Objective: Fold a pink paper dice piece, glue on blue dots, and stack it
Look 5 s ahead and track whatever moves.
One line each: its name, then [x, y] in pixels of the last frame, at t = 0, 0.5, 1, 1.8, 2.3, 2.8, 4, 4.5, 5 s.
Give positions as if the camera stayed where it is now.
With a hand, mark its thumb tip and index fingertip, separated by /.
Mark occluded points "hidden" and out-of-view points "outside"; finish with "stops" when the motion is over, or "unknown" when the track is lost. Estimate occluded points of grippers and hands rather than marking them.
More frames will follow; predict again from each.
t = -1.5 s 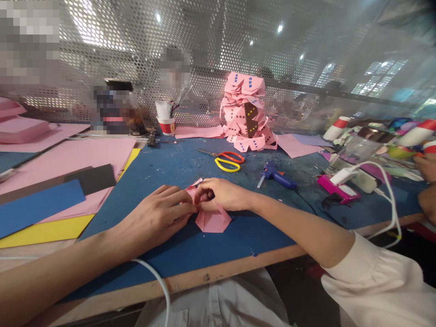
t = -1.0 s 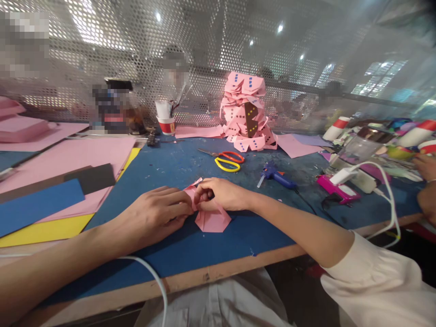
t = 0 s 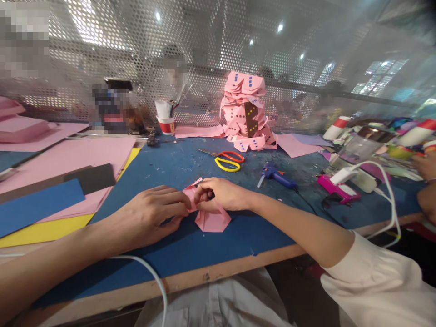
pink folded paper glasses: [206, 210] [205, 210] [206, 209] [205, 207] [203, 206] [203, 207] [202, 208] [205, 207] [202, 188]
left hand: [182, 214]/[190, 218] [181, 214]/[192, 217] [179, 215]/[191, 218] [181, 209]/[193, 212] [187, 198]/[193, 182] [189, 202]/[195, 190] [183, 189]/[187, 186] [183, 194]/[188, 194] [184, 185]/[181, 188]
right hand: [199, 208]/[197, 205] [202, 208]/[197, 205] [204, 207]/[197, 206] [204, 193]/[201, 193] [201, 196]/[202, 193] [200, 196]/[199, 193] [196, 197]/[199, 199] [198, 197]/[200, 200] [217, 160]/[212, 164]

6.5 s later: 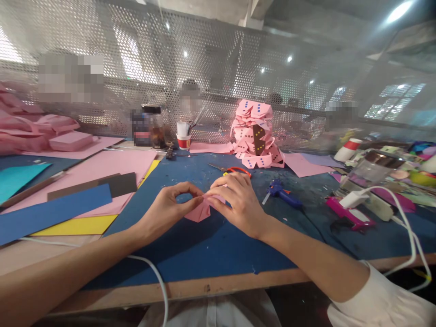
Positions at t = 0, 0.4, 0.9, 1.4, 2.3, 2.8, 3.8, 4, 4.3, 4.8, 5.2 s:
pink folded paper glasses: [201, 209] [202, 211] [202, 211] [204, 211] [204, 206] [203, 206] [204, 201] [204, 200] [206, 194] [207, 186] [211, 198]
left hand: [205, 197]/[203, 201] [205, 200]/[202, 203] [204, 201]/[203, 203] [203, 203]/[203, 205] [204, 201]/[204, 205] [204, 202]/[203, 206] [202, 198]/[203, 198] [201, 198]/[202, 198] [201, 197]/[202, 197] [201, 204]/[206, 204] [204, 213]/[213, 215]
right hand: [211, 198]/[209, 196] [210, 200]/[209, 197] [209, 202]/[207, 198] [209, 202]/[207, 201] [208, 202]/[211, 204] [207, 204]/[209, 205] [213, 196]/[215, 199] [212, 196]/[216, 200] [215, 193]/[216, 199] [219, 190]/[206, 185] [213, 197]/[201, 194]

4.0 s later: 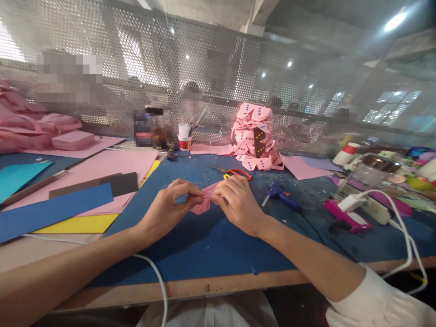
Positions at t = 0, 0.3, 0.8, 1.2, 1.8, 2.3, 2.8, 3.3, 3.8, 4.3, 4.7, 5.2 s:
pink folded paper glasses: [205, 201] [207, 195] [208, 187] [212, 199] [208, 189] [203, 194] [210, 210] [212, 226] [216, 234] [215, 235] [215, 236] [213, 239]
left hand: [203, 198]/[204, 199] [202, 197]/[203, 197] [202, 204]/[207, 204] [205, 214]/[214, 215] [193, 190]/[198, 175] [192, 182]/[193, 173] [195, 188]/[198, 184] [198, 193]/[203, 190] [213, 195]/[214, 196] [210, 197]/[212, 199] stops
right hand: [213, 197]/[216, 201] [216, 194]/[217, 199] [220, 191]/[208, 186] [214, 197]/[203, 195] [218, 196]/[213, 195] [221, 195]/[211, 191] [220, 188]/[215, 180] [217, 189]/[215, 188] [218, 194]/[219, 196] [217, 196]/[217, 199] [216, 196]/[216, 199] [218, 190]/[217, 194]

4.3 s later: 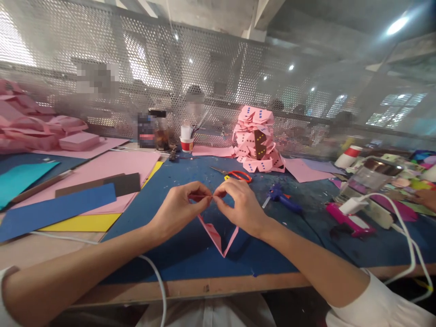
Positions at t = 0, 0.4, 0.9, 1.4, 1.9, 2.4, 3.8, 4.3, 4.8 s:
pink folded paper glasses: [215, 236] [214, 237] [213, 240] [213, 240] [213, 240] [213, 240] [215, 241] [220, 242] [213, 252]

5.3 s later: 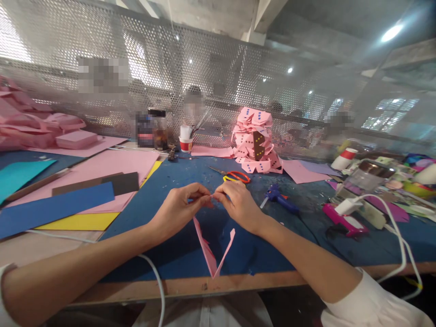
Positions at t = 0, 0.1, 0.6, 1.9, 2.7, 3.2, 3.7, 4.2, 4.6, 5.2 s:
pink folded paper glasses: [208, 253] [204, 255] [201, 256] [204, 253] [210, 237] [202, 213] [203, 203] [203, 200] [207, 198] [213, 194]
left hand: [212, 197]/[212, 200] [213, 197]/[213, 200] [213, 197]/[214, 200] [211, 195]/[213, 198] [207, 189]/[210, 190] [199, 177]/[196, 179] [195, 175]/[190, 178] [190, 176]/[192, 176] [195, 181]/[196, 176] [194, 178]/[202, 179]
right hand: [213, 195]/[216, 199] [213, 195]/[216, 199] [215, 194]/[215, 198] [220, 188]/[215, 196] [224, 184]/[218, 184] [227, 181]/[228, 186] [223, 193]/[228, 197] [225, 192]/[228, 192] [230, 187]/[233, 186] [234, 180]/[233, 182]

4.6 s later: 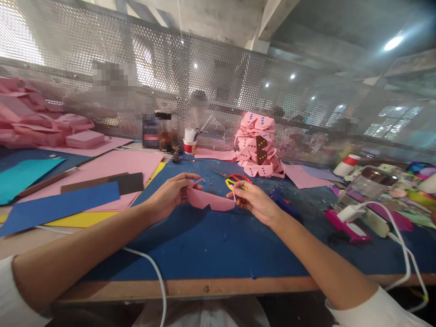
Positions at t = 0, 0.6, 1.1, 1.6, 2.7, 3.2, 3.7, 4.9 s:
pink folded paper glasses: [211, 200] [216, 196] [220, 192] [221, 192] [201, 175] [194, 167] [194, 168] [194, 174]
blue hot glue gun: [282, 201] [282, 201] [282, 201] [282, 201] [282, 201] [277, 199] [256, 170] [223, 182]
left hand: [199, 183]/[200, 178] [198, 180]/[205, 181] [202, 179]/[208, 178] [202, 180]/[208, 179] [183, 168]/[186, 167] [173, 160]/[179, 159] [175, 162]/[179, 161] [178, 164]/[182, 165]
right hand: [233, 189]/[236, 189] [237, 183]/[236, 185] [241, 179]/[241, 181] [242, 178]/[240, 182] [285, 203]/[289, 203] [286, 204]/[291, 204] [263, 185]/[268, 186] [224, 192]/[229, 194]

